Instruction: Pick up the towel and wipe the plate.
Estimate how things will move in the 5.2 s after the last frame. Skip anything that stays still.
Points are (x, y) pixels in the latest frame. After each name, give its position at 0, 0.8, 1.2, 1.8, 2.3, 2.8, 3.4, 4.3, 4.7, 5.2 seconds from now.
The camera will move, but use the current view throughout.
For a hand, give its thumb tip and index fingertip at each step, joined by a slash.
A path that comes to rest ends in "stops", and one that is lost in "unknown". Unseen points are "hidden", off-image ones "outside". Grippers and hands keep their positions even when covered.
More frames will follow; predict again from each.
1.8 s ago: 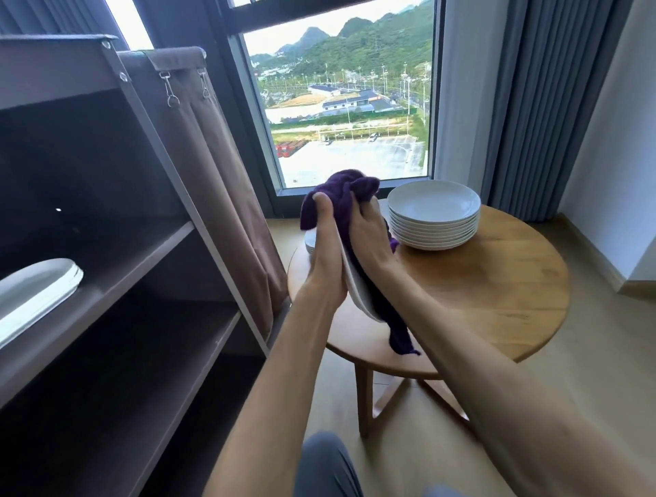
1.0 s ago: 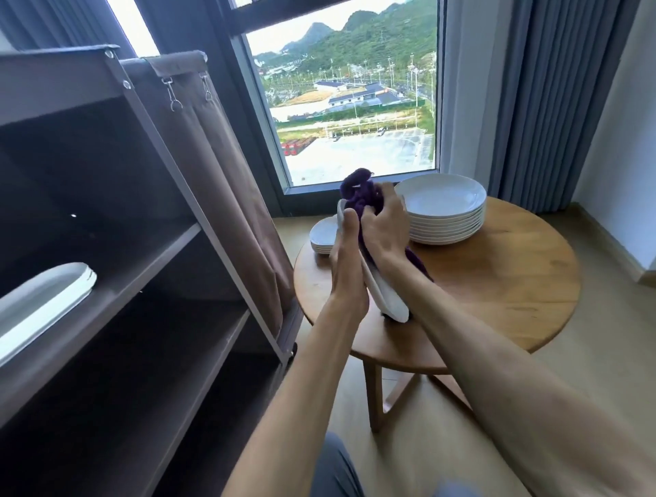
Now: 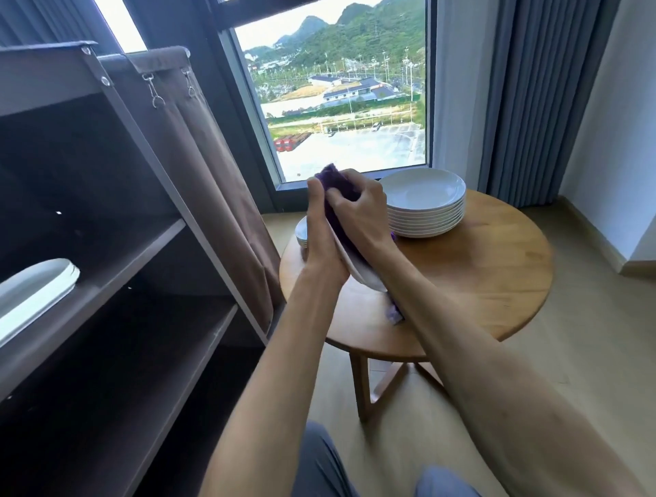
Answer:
purple towel: (337, 190) (363, 223) (364, 215) (382, 223) (403, 205) (400, 211) (378, 210) (380, 222) (377, 218) (346, 247)
white oblong plate: (347, 246) (316, 212) (332, 233) (344, 228) (351, 227) (352, 241) (351, 261) (346, 266) (344, 237) (316, 252)
left hand: (319, 178)/(352, 184) (322, 230)/(312, 213) (314, 226)/(316, 225) (378, 263)/(362, 258) (319, 217)/(325, 220) (297, 247)/(314, 239) (346, 211)/(349, 208) (343, 241)/(338, 249) (332, 227)/(336, 237) (303, 232)/(329, 245)
right hand: (330, 190)/(323, 186) (359, 240)/(362, 226) (360, 221)/(359, 213) (376, 216)/(372, 219) (403, 159)/(380, 173) (390, 189)/(378, 193) (360, 198)/(355, 197) (363, 214)/(360, 208) (368, 222)/(374, 216) (341, 254)/(345, 234)

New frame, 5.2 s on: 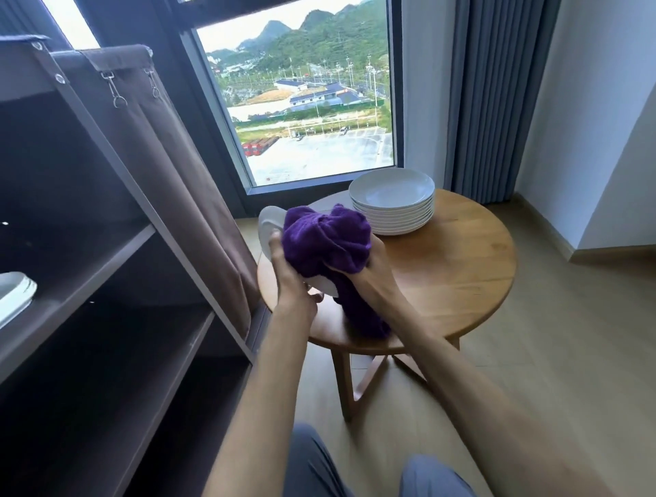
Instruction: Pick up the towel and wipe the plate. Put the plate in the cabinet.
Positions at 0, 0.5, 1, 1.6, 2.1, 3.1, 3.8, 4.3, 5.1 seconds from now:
purple towel: (330, 244) (322, 226) (312, 244) (336, 262) (354, 241) (380, 256) stops
white oblong plate: (296, 252) (312, 265) (283, 230) (317, 262) (312, 268) (212, 233) outside outside outside
left hand: (283, 232)/(309, 244) (290, 229)/(339, 219) (258, 206)/(302, 202) (325, 233)/(330, 240) (289, 241)/(317, 237) (208, 233)/(135, 226) outside outside (33, 298)/outside
right hand: (323, 251)/(327, 231) (328, 232)/(343, 207) (317, 249)/(310, 252) (333, 263)/(335, 261) (350, 214)/(351, 213) (270, 226)/(275, 224) outside outside/(1, 275) (68, 254)/(72, 218)

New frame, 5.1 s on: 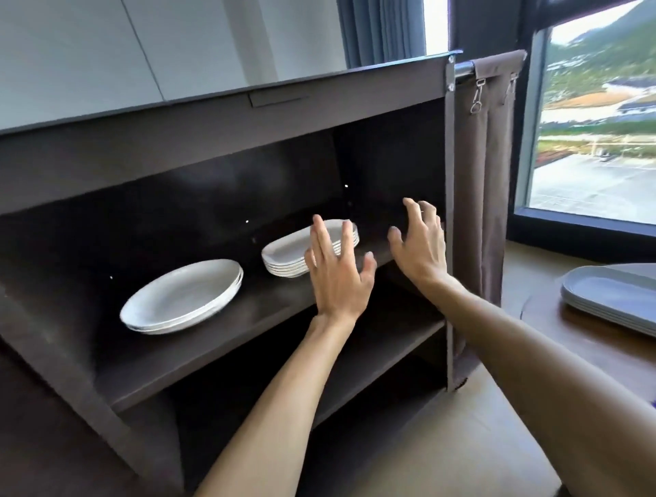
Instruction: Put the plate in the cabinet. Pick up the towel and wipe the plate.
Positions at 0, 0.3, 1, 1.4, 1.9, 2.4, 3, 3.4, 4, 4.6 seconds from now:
white oblong plate: (618, 291) (618, 291) (634, 299) (632, 300) (617, 294) (615, 302) outside outside (623, 291) outside
left hand: (367, 254)/(345, 223) (549, 276)/(541, 231) (594, 288)/(560, 289) (573, 291)/(567, 291) (562, 281)/(566, 280) (595, 326)/(604, 308) outside (638, 351)/(638, 325) (602, 256)/(581, 269) (640, 289)/(647, 305)
right hand: (394, 230)/(407, 203) (588, 269)/(615, 230) outside outside outside outside outside outside outside (644, 353)/outside

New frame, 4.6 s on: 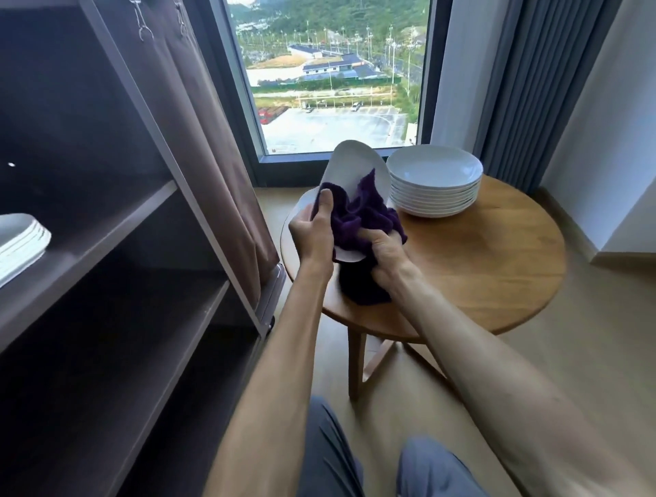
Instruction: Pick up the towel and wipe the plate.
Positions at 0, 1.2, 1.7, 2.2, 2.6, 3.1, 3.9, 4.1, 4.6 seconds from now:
purple towel: (361, 225) (373, 195) (391, 217) (371, 220) (378, 202) (384, 216) (371, 235) (369, 222) (381, 215)
white oblong plate: (354, 200) (360, 186) (358, 200) (337, 185) (364, 208) (354, 195) (348, 192) (352, 201) (357, 191)
left hand: (329, 190)/(336, 200) (335, 183)/(330, 187) (319, 182)/(332, 189) (329, 195)/(334, 190) (378, 198)/(357, 203) (316, 196)/(318, 185) (330, 178)/(338, 187) (342, 179)/(340, 192) (324, 216)/(332, 210)
right hand: (347, 235)/(351, 224) (374, 190)/(379, 183) (395, 208)/(401, 202) (362, 217)/(359, 215) (375, 200)/(372, 193) (386, 206)/(391, 200) (368, 223)/(367, 212) (367, 212)/(364, 203) (385, 198)/(381, 195)

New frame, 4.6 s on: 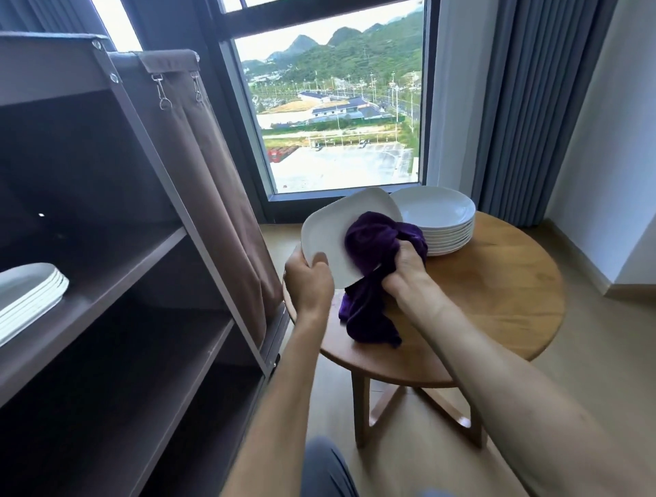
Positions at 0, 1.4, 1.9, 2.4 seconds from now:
purple towel: (376, 256) (349, 267) (355, 256) (360, 246)
white oblong plate: (351, 237) (325, 237) (334, 250) (345, 265)
left hand: (320, 260)/(327, 255) (327, 236)/(353, 238) unknown
right hand: (379, 241)/(377, 237) (329, 238)/(327, 256) unknown

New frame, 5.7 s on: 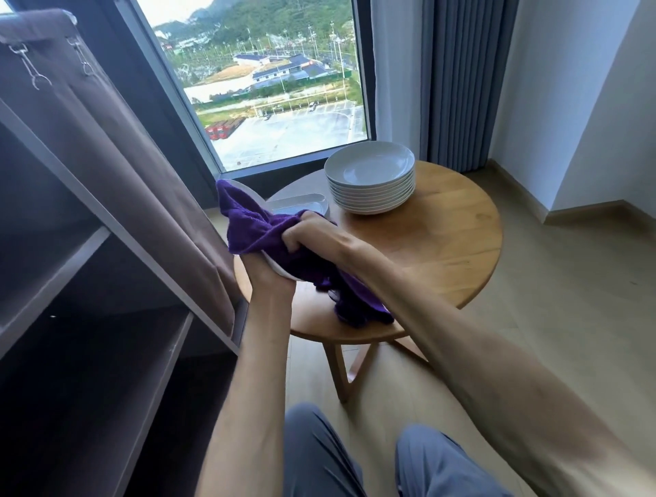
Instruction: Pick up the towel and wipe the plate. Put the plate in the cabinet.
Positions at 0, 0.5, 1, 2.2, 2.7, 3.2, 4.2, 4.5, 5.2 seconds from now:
purple towel: (292, 251) (294, 212) (306, 235) (354, 270) stops
white oblong plate: hidden hidden (275, 240) (124, 285) outside outside outside outside outside
right hand: (289, 251)/(297, 240) (279, 212)/(276, 214) (301, 195)/(293, 204) (214, 271)/(209, 261) (86, 280)/(69, 267) outside outside outside (66, 237)/(74, 228)

